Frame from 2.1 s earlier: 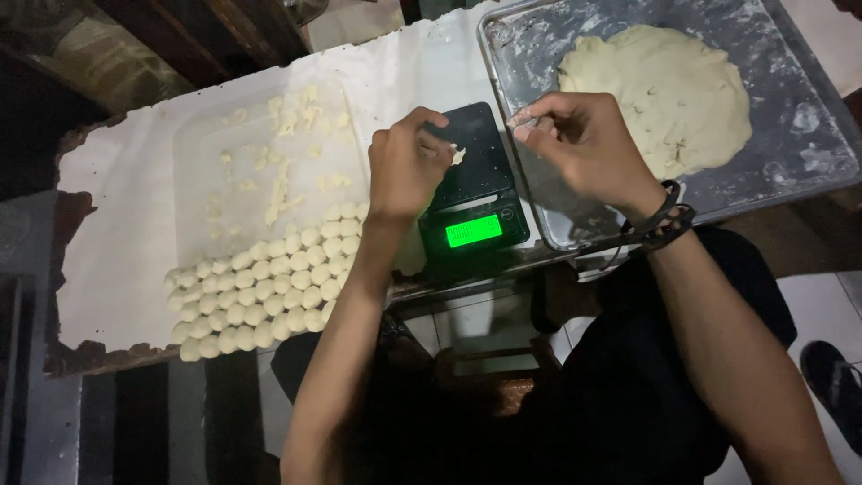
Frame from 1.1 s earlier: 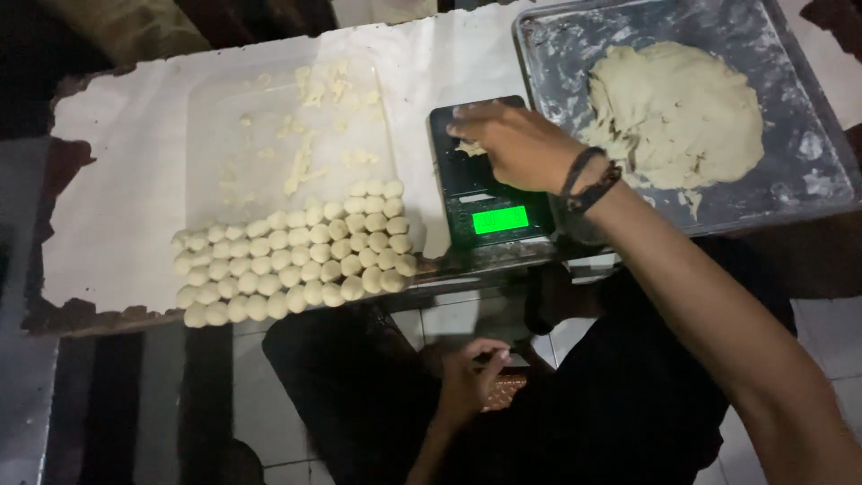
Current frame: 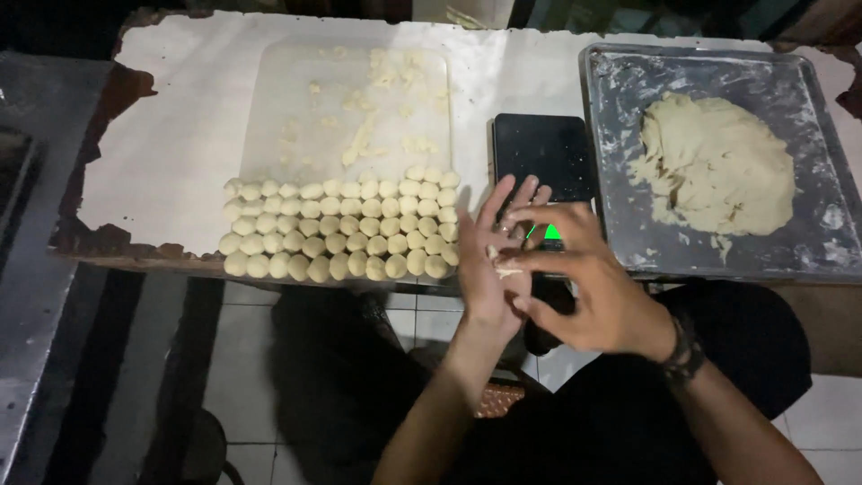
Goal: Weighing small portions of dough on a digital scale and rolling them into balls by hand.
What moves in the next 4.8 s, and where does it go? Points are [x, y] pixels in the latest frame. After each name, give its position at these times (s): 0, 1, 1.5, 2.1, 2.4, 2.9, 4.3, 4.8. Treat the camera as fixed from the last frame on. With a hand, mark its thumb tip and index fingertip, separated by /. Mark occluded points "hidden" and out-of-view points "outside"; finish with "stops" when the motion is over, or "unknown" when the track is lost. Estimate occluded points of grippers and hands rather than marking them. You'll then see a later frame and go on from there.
left hand: [460, 213]/[508, 181] [508, 296]/[533, 241] [542, 301]/[539, 250] [500, 310]/[559, 253] [485, 356]/[528, 297] [505, 411]/[548, 326] [525, 245]/[597, 228] [526, 118]/[576, 120]
right hand: [520, 301]/[510, 266] [474, 375]/[459, 284] [462, 325]/[511, 271] [468, 379]/[441, 363] [474, 447]/[452, 375] [474, 457]/[451, 420] [545, 339]/[531, 239] [668, 242]/[691, 117]

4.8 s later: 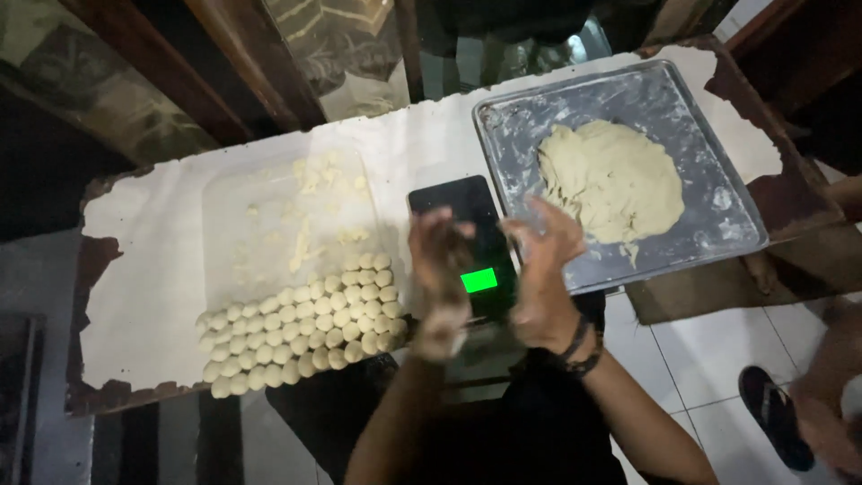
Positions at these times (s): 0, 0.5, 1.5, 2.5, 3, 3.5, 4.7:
left hand: [408, 228]/[449, 217] [425, 211]/[460, 201] [452, 375]/[446, 363] [453, 378]/[450, 370] [448, 381]/[444, 376] [453, 379]/[449, 374] [457, 369]/[454, 360]
right hand: [512, 328]/[521, 209] [593, 292]/[594, 268] [580, 303]/[569, 297] [588, 213]/[588, 208] [645, 186]/[638, 168] [629, 186]/[630, 175] [620, 178]/[618, 185]

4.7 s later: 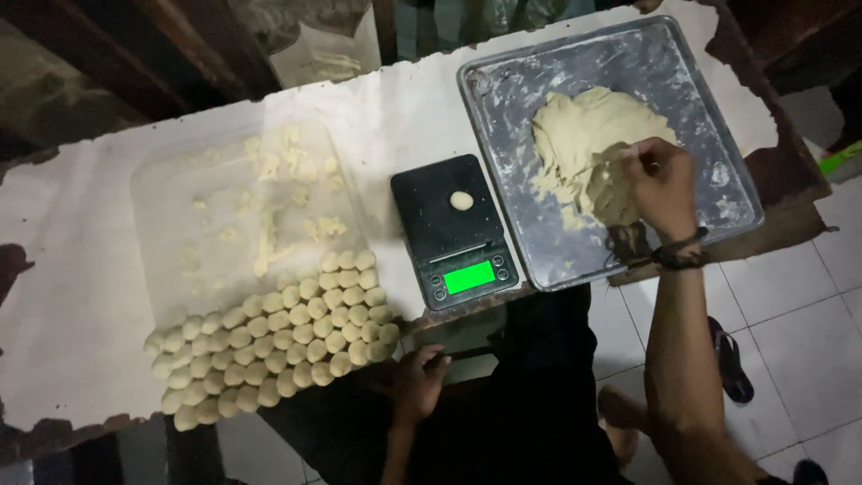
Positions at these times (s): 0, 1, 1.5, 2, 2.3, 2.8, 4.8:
small dough portion: [461, 201] [466, 208] [471, 242] [505, 287] hidden hidden [432, 236]
left hand: [447, 360]/[442, 350] [468, 311]/[464, 299] [474, 233]/[472, 216] [496, 282]/[497, 249] [421, 295]/[462, 238] [397, 305]/[453, 247] [543, 398]/[535, 410]
right hand: [626, 157]/[623, 166] [469, 218]/[471, 212] [518, 246]/[514, 213] [524, 257]/[516, 201] [443, 367]/[431, 326] [461, 472]/[431, 348] [807, 280]/[796, 275]

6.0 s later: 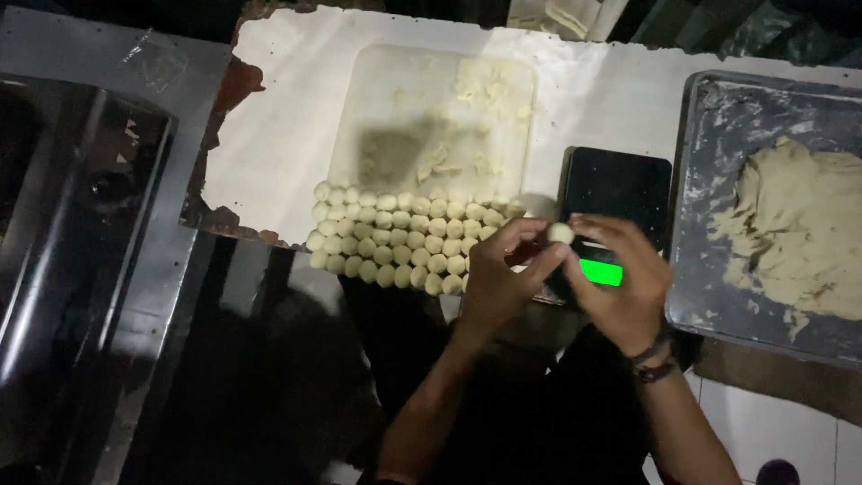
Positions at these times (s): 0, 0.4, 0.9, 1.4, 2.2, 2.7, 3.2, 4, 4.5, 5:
small dough portion: [560, 234] [461, 186] hidden hidden hidden hidden hidden hidden hidden hidden
small dough portion: hidden hidden hidden hidden hidden hidden hidden [681, 271] [657, 257] [632, 264]
left hand: [568, 250]/[548, 228] [463, 199]/[460, 175] [471, 197]/[474, 194] [705, 365]/[717, 343] [716, 340]/[720, 337] [721, 337]/[719, 333] [711, 336]/[705, 334] [706, 290]/[700, 271] [668, 258]/[678, 249] [649, 252]/[645, 250]
right hand: [556, 249]/[573, 231] [636, 259]/[649, 246] [745, 314]/[762, 309] [776, 280]/[813, 244] [706, 302]/[721, 289] [753, 271]/[768, 246] [760, 308]/[767, 295] [714, 294]/[833, 244] [659, 294]/[701, 252] [660, 282]/[663, 280]

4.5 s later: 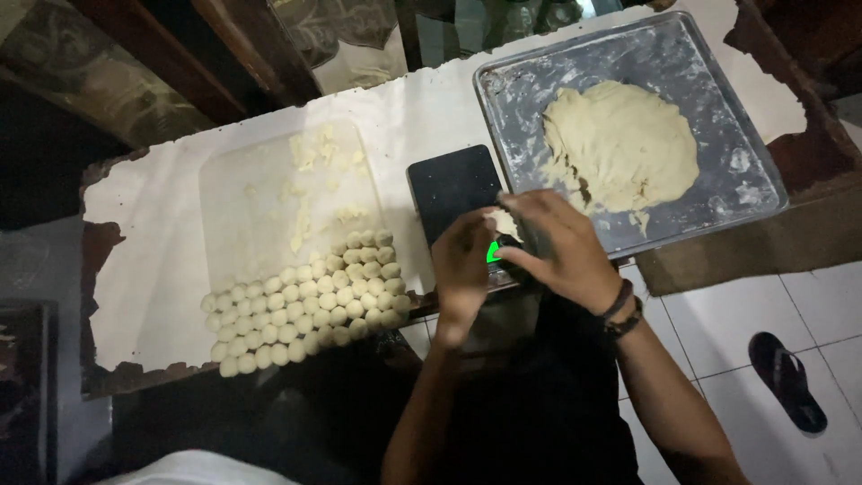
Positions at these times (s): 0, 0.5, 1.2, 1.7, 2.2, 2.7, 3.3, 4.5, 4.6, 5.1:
small dough portion: [504, 222] [494, 236] [463, 187] stops
left hand: [491, 222]/[498, 211] [481, 223]/[481, 223] [416, 239]/[421, 228] [429, 243]/[432, 237] [459, 184]/[456, 178] [473, 187]/[458, 171] [456, 214]/[449, 214] [458, 194]/[465, 188] [460, 191]/[466, 185] [456, 194]/[454, 175]
right hand: [496, 254]/[503, 206] [499, 243]/[501, 241] [466, 193]/[462, 188] [457, 188]/[455, 173] [619, 165]/[621, 161] [645, 172]/[648, 165] [606, 192]/[605, 186] [570, 197]/[578, 169] [591, 195]/[599, 168] [604, 193]/[612, 186]

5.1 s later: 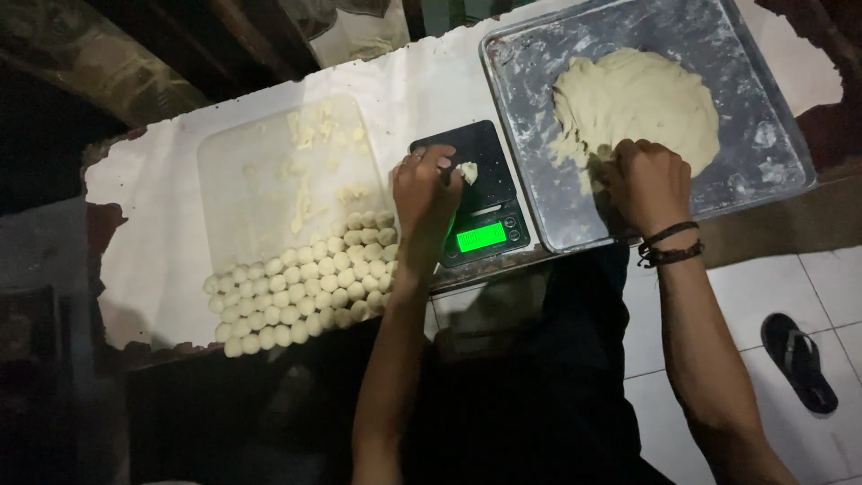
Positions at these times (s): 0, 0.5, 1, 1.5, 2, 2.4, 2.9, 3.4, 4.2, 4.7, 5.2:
left hand: [456, 173]/[453, 153] [495, 165]/[480, 152] [488, 166]/[486, 154] [461, 168]/[457, 165] [463, 167]/[454, 152] [492, 159]/[480, 148] [495, 180]/[496, 172] [460, 173]/[457, 153] [445, 166]/[438, 161] [475, 187]/[467, 173] [492, 190]/[484, 175]
right hand: [612, 170]/[621, 162] [590, 149]/[601, 147] [500, 181]/[501, 164] [600, 180]/[614, 150] [622, 177]/[621, 150] [573, 155]/[581, 126] [492, 179]/[500, 169] [571, 159]/[588, 143] [601, 165]/[613, 161] [620, 159]/[611, 168] [602, 176]/[610, 155]

